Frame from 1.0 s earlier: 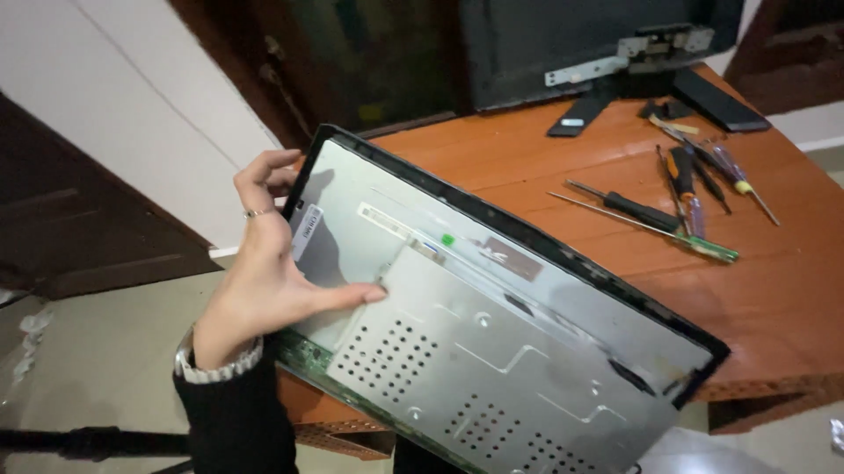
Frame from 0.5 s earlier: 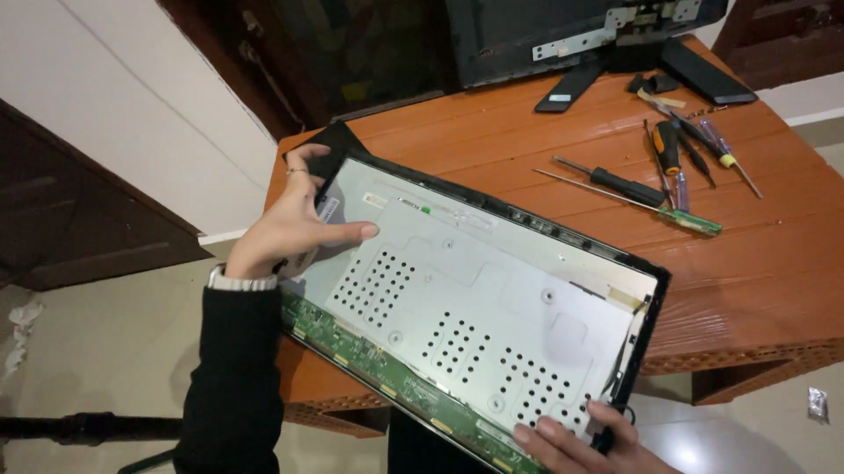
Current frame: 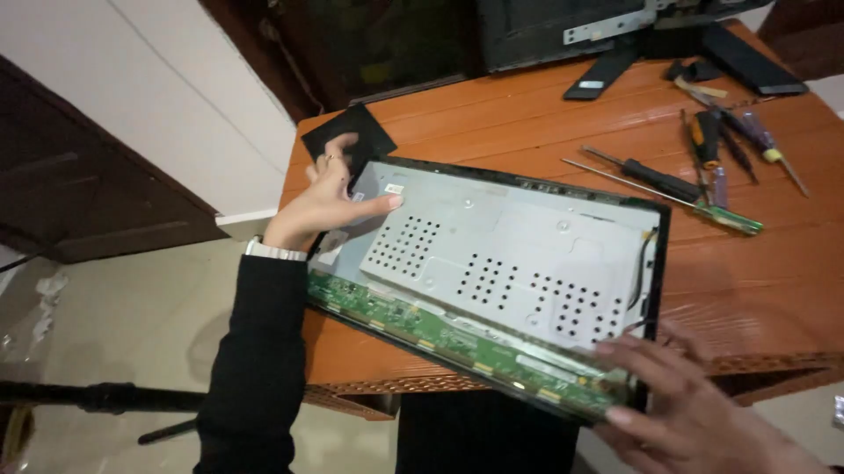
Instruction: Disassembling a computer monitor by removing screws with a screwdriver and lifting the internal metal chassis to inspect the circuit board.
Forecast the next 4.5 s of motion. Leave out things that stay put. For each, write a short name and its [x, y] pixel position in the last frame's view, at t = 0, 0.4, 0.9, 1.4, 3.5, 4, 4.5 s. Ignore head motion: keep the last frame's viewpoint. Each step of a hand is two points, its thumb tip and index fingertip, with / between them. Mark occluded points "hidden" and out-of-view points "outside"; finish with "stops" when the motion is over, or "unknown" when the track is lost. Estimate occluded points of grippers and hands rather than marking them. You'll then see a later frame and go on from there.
black-framed monitor panel with green circuit board: [481, 283] [502, 287] stops
perforated silver metal chassis: [501, 267] [516, 258] [522, 255] [523, 228] [512, 252] stops
left hand: [396, 198]/[358, 144] [399, 300]/[424, 167] [407, 291]/[411, 158] [400, 236]/[392, 133] [408, 274]/[407, 163] [406, 276]/[404, 161] [387, 225]/[391, 155]
right hand: [600, 429]/[606, 414] [663, 394]/[686, 245] [643, 346]/[651, 178] [654, 245]/[670, 140] unknown

